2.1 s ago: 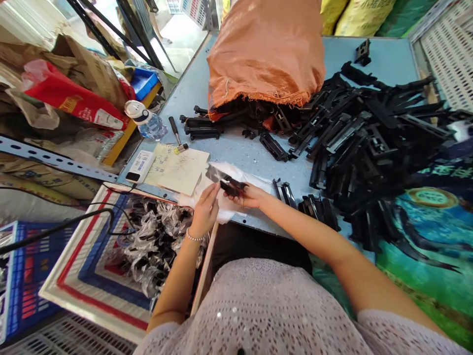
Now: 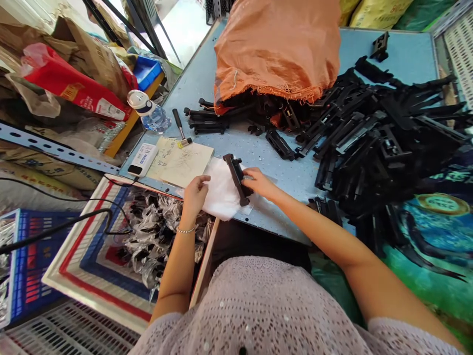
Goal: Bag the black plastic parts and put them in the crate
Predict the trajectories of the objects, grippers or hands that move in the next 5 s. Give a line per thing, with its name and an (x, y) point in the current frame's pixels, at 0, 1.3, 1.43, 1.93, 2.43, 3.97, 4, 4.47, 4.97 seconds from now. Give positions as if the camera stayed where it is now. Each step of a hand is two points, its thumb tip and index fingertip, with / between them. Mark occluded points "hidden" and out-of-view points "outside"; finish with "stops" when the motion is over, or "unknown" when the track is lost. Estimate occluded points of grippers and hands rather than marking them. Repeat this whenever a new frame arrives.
black plastic part: (236, 179) (237, 194) (237, 195) hidden hidden hidden hidden hidden hidden
black plastic part: (318, 208) (318, 208) (318, 208) (322, 226) (289, 202) (237, 201) (235, 201) (202, 236) hidden
clear plastic bag: (215, 187) (229, 188) (230, 186) hidden hidden hidden hidden hidden hidden
clear plastic bag: hidden hidden hidden hidden (231, 181) (224, 191) (225, 193) (211, 223) hidden
left hand: (205, 186)/(209, 179) (239, 214)/(247, 194) (249, 218)/(252, 199) (169, 233)/(168, 236) (234, 182)/(234, 185) (221, 212)/(229, 198) (226, 214)/(235, 202) (209, 243)/(209, 227) unknown
right hand: (243, 183)/(240, 179) (239, 193)/(238, 187) (240, 200)/(237, 196) (320, 229)/(332, 231) (294, 211)/(287, 206) (241, 199)/(238, 182) (240, 199)/(238, 181) (229, 226)/(225, 235) (247, 224)/(244, 225)

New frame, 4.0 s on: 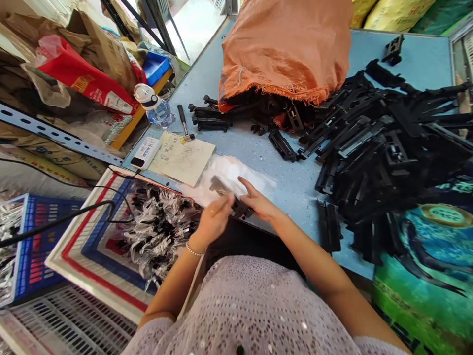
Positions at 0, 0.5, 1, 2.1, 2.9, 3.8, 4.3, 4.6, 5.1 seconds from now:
black plastic part: (231, 198) (199, 229) hidden hidden hidden hidden hidden hidden hidden
black plastic part: (329, 226) (329, 226) (329, 226) (246, 179) (224, 196) hidden hidden hidden hidden
black plastic part: (282, 145) (282, 145) (282, 145) (282, 145) (282, 145) (282, 145) (278, 141) (262, 173) (260, 187)
clear plastic bag: (222, 190) (206, 219) hidden hidden hidden hidden hidden hidden hidden
clear plastic bag: hidden hidden hidden (226, 193) (213, 186) hidden hidden hidden hidden
left hand: (222, 211)/(232, 199) (203, 238)/(205, 222) unknown
right hand: (237, 197)/(237, 180) (224, 222)/(219, 231) (242, 222)/(240, 223) (251, 186)/(244, 182) (228, 194)/(229, 181) (225, 222)/(220, 220) (281, 152)/(285, 139) (265, 182)/(264, 175) (267, 197)/(266, 204)

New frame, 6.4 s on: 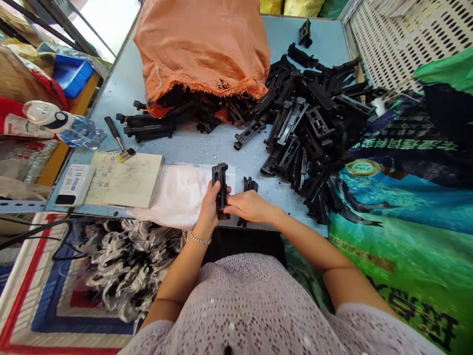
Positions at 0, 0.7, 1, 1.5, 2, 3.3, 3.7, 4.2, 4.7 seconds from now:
black plastic part: (249, 189) (249, 189) (249, 189) (249, 189) (249, 189) (249, 189) (249, 189) (249, 189) (271, 196)
black plastic part: (220, 190) (230, 204) (230, 204) (230, 204) (230, 204) (230, 204) (230, 204) (230, 204) (259, 200)
black plastic part: (250, 133) (212, 173) (216, 187) (210, 198) (226, 204) (223, 204) (223, 204) (223, 204) (246, 200)
black plastic part: hidden hidden hidden hidden (250, 149) (216, 205) (220, 203) (227, 200) (227, 200)
black plastic part: hidden hidden hidden hidden hidden (215, 152) (202, 190) (202, 202) (220, 200)
left hand: (220, 182)/(222, 182) (228, 183)/(202, 158) (228, 186)/(216, 160) (211, 188)/(204, 176) (218, 185)/(224, 174) (215, 190)/(208, 179) (206, 183)/(207, 179) (193, 192)/(204, 195) (218, 193)/(223, 188)
right hand: (223, 206)/(229, 207) (218, 170)/(220, 165) (221, 161)/(224, 162) (238, 173)/(243, 175) (259, 159)/(255, 147) (225, 152)/(224, 151) (214, 197)/(215, 193) (209, 224)/(218, 221) (258, 211)/(253, 202)

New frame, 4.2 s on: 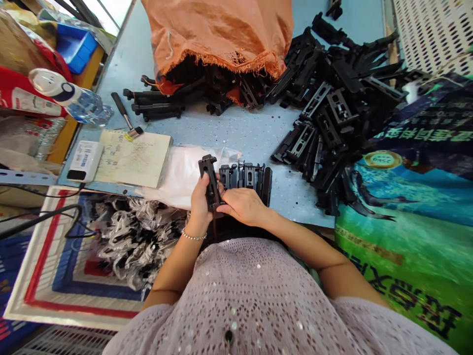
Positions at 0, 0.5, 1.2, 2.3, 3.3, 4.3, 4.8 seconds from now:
black plastic part: (265, 184) (281, 183) hidden (279, 190) stops
black plastic part: (251, 178) (268, 187) hidden (269, 187) stops
black plastic part: (237, 177) (256, 185) hidden (253, 174) stops
black plastic part: (225, 177) (225, 177) (225, 177) (225, 177) (226, 170) (189, 154) (193, 174)
black plastic part: (211, 184) (228, 184) (254, 160) (201, 176) hidden hidden hidden
clear plastic bag: hidden hidden (199, 171) (182, 173) hidden hidden hidden
clear plastic bag: hidden hidden hidden hidden hidden (195, 184) (184, 173)
left hand: (203, 172)/(213, 177) (227, 177)/(231, 173) (204, 171)/(203, 171) (182, 189)/(181, 171) (150, 214)/(148, 221) (181, 174)/(186, 170) (179, 184)/(177, 162)
right hand: (217, 206)/(225, 204) (265, 198)/(261, 188) (263, 171)/(258, 166) (205, 180)/(203, 189) (241, 176)/(236, 169) (202, 157)/(199, 161) (202, 183)/(201, 169)

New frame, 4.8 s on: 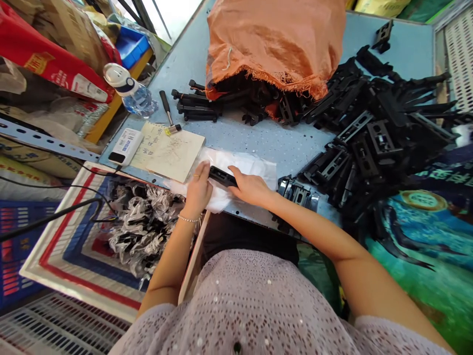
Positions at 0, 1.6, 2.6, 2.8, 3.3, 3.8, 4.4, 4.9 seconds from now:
black plastic part: (299, 195) (299, 195) (299, 195) (299, 195) (299, 195) (281, 209) (238, 152) (230, 178)
black plastic part: (286, 189) (264, 165) (228, 177) (222, 190) (200, 209) hidden hidden hidden
clear plastic bag: hidden (219, 185) (216, 170) (216, 185) (200, 203) hidden hidden hidden
clear plastic bag: hidden hidden hidden hidden hidden hidden (220, 183) (210, 169)
left hand: (206, 184)/(209, 163) (214, 186)/(213, 190) (213, 191)/(219, 169) (221, 208)/(233, 187) (203, 230)/(207, 217) (156, 203)/(154, 206) (219, 173)/(218, 176) (203, 176)/(209, 160)
right hand: (229, 187)/(228, 174) (278, 175)/(274, 170) (233, 188)/(231, 193) (233, 193)/(234, 194) (247, 223)/(237, 217) (297, 205)/(286, 196) (240, 166)/(233, 164) (235, 184)/(232, 182)

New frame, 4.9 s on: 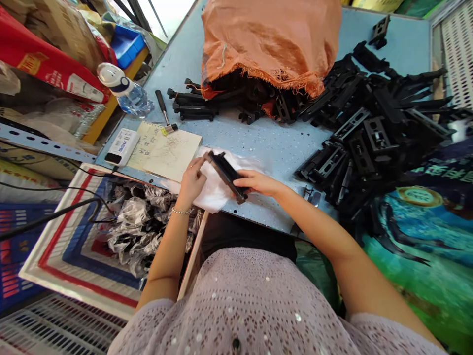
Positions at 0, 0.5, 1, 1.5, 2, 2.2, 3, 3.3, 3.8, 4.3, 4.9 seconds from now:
black plastic part: (312, 197) (312, 197) (312, 197) (304, 214) (296, 161) (282, 165) (264, 183) (264, 178) (182, 251) hidden hidden
black plastic part: (227, 177) (225, 185) (208, 200) hidden hidden hidden hidden hidden hidden hidden hidden
clear plastic bag: (208, 168) (213, 177) (211, 202) hidden hidden hidden hidden hidden hidden hidden hidden
clear plastic bag: hidden hidden hidden hidden (262, 170) (255, 177) (246, 170) (256, 171) (200, 241) hidden hidden
left hand: (201, 175)/(206, 159) (213, 192)/(217, 169) (192, 223)/(200, 219) (163, 210)/(153, 217) (274, 174)/(268, 175) (257, 175)/(251, 177) (236, 178)/(243, 159) (251, 203)/(266, 185) (197, 231)/(201, 228) (147, 195)/(146, 194) (233, 183)/(232, 171)
right hand: (232, 183)/(229, 180) (229, 180)/(229, 166) (249, 236)/(235, 216) (317, 209)/(300, 199) (299, 172)/(288, 171) (285, 171)/(274, 173) (265, 198)/(262, 185) (266, 181)/(257, 177) (246, 214)/(239, 209) (250, 191)/(245, 188) (247, 168)/(247, 166)

